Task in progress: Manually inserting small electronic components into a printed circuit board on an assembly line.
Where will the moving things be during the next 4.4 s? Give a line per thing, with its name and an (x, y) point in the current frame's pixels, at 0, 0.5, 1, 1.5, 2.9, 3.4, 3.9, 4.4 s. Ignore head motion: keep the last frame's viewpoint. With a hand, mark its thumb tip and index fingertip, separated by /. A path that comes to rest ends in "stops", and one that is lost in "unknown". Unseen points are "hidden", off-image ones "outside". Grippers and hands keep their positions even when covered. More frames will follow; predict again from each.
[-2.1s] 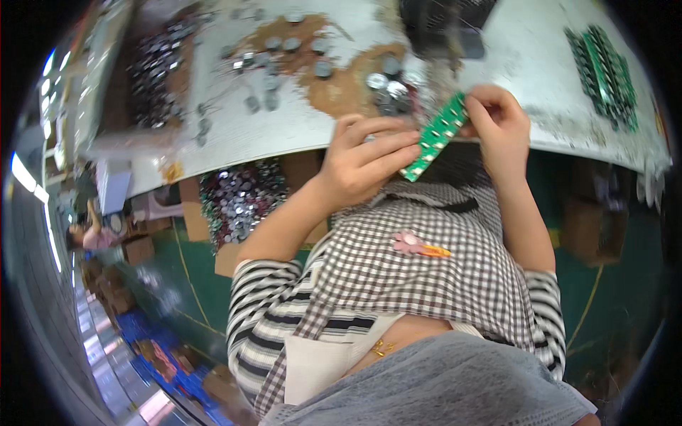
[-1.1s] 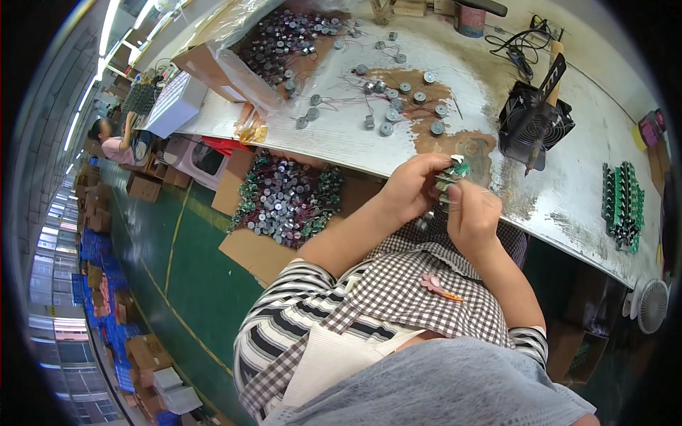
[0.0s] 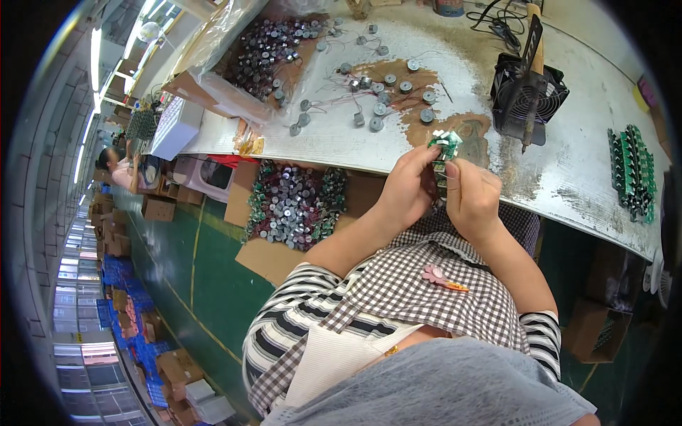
green circuit board strip with wired motors: (443, 152) (439, 151) (433, 189) hidden hidden hidden hidden hidden
green circuit board strip: hidden hidden hidden hidden (525, 179) (507, 170) (529, 165) (549, 153)
small round silver motor with wires: (427, 116) (427, 116) (427, 116) (427, 116) (427, 116) (427, 116) (446, 150) (464, 191)
left hand: (431, 137)/(443, 144) (427, 148)/(440, 149) (433, 218)/(438, 221) (322, 207)/(327, 194) (510, 201)/(509, 210) (501, 208)/(496, 198) (431, 109)/(426, 106) (470, 158)/(473, 165)
right hand: (447, 164)/(449, 165) (442, 177)/(446, 178) (450, 184)/(453, 185) (485, 184)/(495, 176) (518, 214)/(523, 210) (501, 205)/(504, 194) (522, 190)/(524, 192) (526, 183)/(532, 185)

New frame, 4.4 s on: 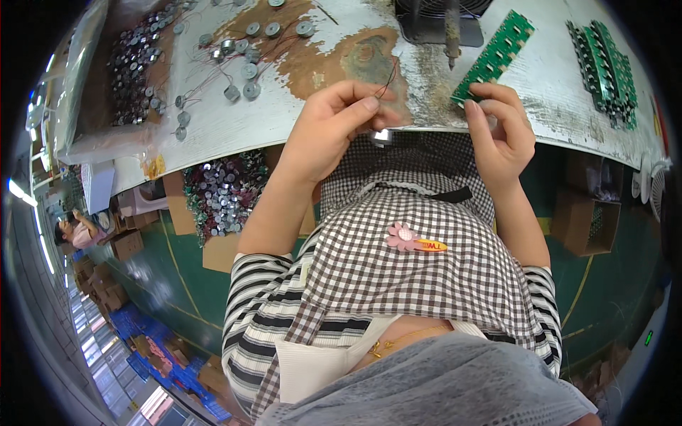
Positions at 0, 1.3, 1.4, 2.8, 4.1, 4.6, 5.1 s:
green circuit board strip: (493, 59) (488, 51) (489, 53) (487, 46) (479, 54) (475, 50) (487, 72)
small round silver motor with wires: (382, 136) (406, 131) (407, 132) hidden hidden hidden hidden
left hand: (377, 92)/(386, 97) (438, 82)/(440, 83) (437, 84)/(440, 85) (439, 81)/(443, 82) (435, 81)/(437, 81) (435, 78)/(435, 77) (438, 93)/(432, 88)
right hand: (468, 103)/(477, 103) (475, 96)/(487, 100) (474, 98)/(486, 102) (473, 91)/(482, 94) (467, 97)/(476, 100) (463, 92)/(472, 93) (492, 91)/(492, 92)

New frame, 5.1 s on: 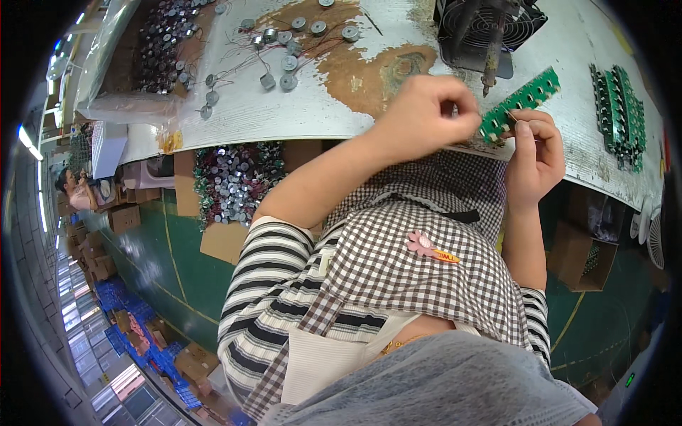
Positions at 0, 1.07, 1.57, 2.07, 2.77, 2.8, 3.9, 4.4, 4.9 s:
green circuit board strip: (519, 104) (518, 94) (517, 87) (515, 85) (520, 90) (520, 89) (510, 93) (517, 97) (525, 108)
left hand: (470, 117)/(465, 111) (473, 110)/(470, 110) (470, 105)/(468, 106) (471, 101)/(465, 103) (474, 109)/(469, 109) (474, 110)/(469, 109) (324, 6)/outside outside outside
right hand: (520, 122)/(520, 123) (506, 120)/(510, 122) (504, 116)/(507, 117) (502, 115)/(507, 114) (501, 119)/(510, 122) (502, 118)/(510, 121) (504, 110)/(508, 116) (514, 117)/(516, 124) (519, 130)/(523, 136)

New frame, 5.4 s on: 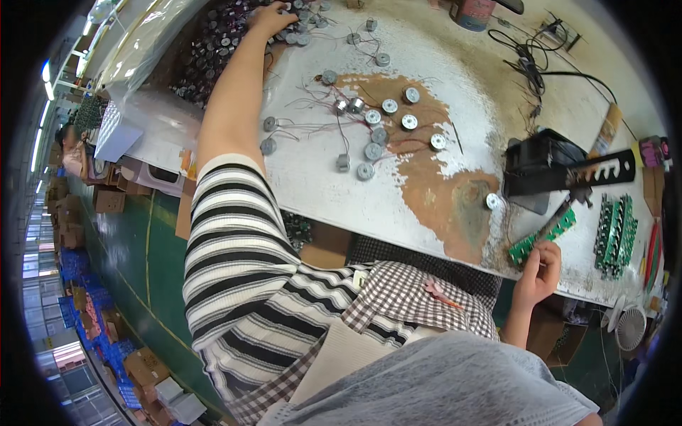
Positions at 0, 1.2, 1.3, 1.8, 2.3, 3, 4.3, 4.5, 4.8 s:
small round silver motor with wires: (438, 142) (438, 142) (438, 142) (451, 186) (461, 227) hidden hidden hidden hidden
handful of small wired motors: (290, 23) (388, 100) (384, 112) stops
left hand: (288, 15)/(281, 4) (403, 29)/(398, 17) (410, 49)/(403, 34) (502, 162)/(501, 152) (495, 246)/(490, 242) (512, 238)/(505, 237) (513, 240)/(507, 237) (509, 243)/(504, 238) (508, 249)/(504, 245)
right hand: (535, 251)/(536, 256) (530, 248)/(531, 253) (530, 248)/(532, 253) (529, 247)/(532, 251) (525, 250)/(529, 253) (527, 255)/(531, 257) (527, 249)/(531, 250) (521, 251)/(526, 253) (527, 254)/(532, 257)

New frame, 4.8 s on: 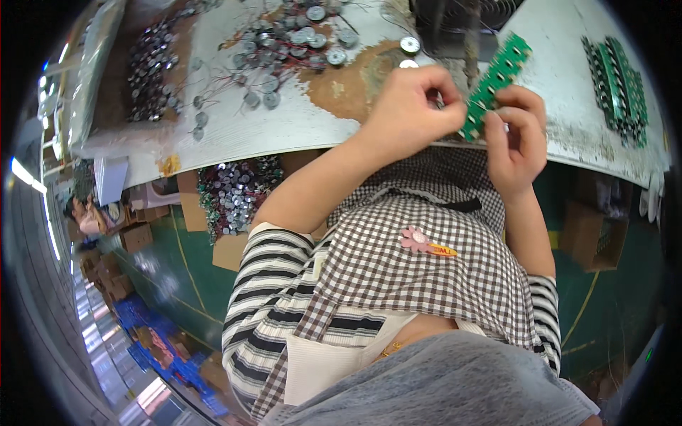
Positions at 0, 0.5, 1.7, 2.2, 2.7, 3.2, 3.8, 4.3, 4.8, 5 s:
green circuit board strip: (493, 86) (490, 89) (484, 86) (485, 88) (483, 92) (483, 88) (482, 90) (482, 103) stops
small round silver motor with wires: (409, 46) (409, 46) (409, 46) (409, 46) (409, 46) (409, 46) (409, 46) (409, 46) (403, 46) (373, 43)
left hand: (463, 112)/(455, 109) outside (456, 98)/(450, 97) (457, 102)/(452, 99) (459, 94)/(451, 94) (457, 85)/(445, 89) (455, 87)/(443, 91) (455, 106)/(448, 101) (411, 50)/(392, 35) (380, 45)/(378, 26)
right hand: (491, 112)/(499, 113) (506, 95)/(503, 97) (485, 102)/(492, 103) (486, 106)/(493, 106) (485, 112)/(492, 113) (483, 104)/(490, 104) (481, 106)/(489, 107) (496, 107)/(501, 108) (499, 102)/(500, 103) (499, 101)/(500, 103)

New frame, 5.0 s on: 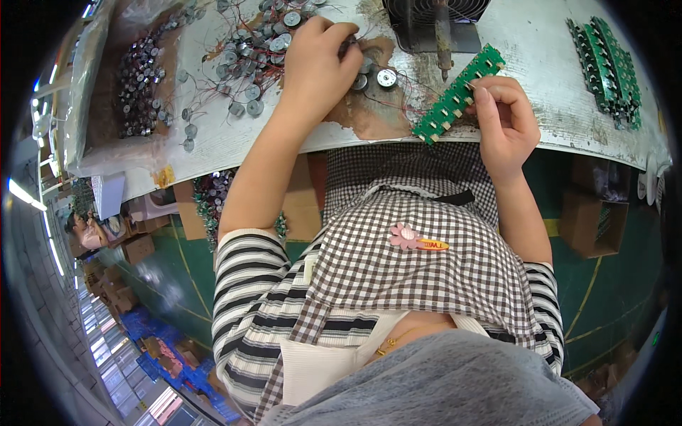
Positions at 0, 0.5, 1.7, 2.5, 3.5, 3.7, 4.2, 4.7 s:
green circuit board strip: (457, 94) (454, 93) (454, 87) (453, 89) (447, 106) (446, 106) (448, 107) (443, 105)
left hand: (354, 46)/(352, 27) (354, 72)/(355, 70) (431, 82)/(428, 86) (435, 89)/(427, 90) outside outside outside (420, 93)/(417, 94)
right hand: (479, 92)/(480, 93) (473, 96)/(477, 94) (464, 98)/(466, 93) (461, 99)/(465, 95) (478, 89)/(477, 90) (476, 89)/(475, 90) (478, 97)/(481, 95) (461, 103)/(468, 101)

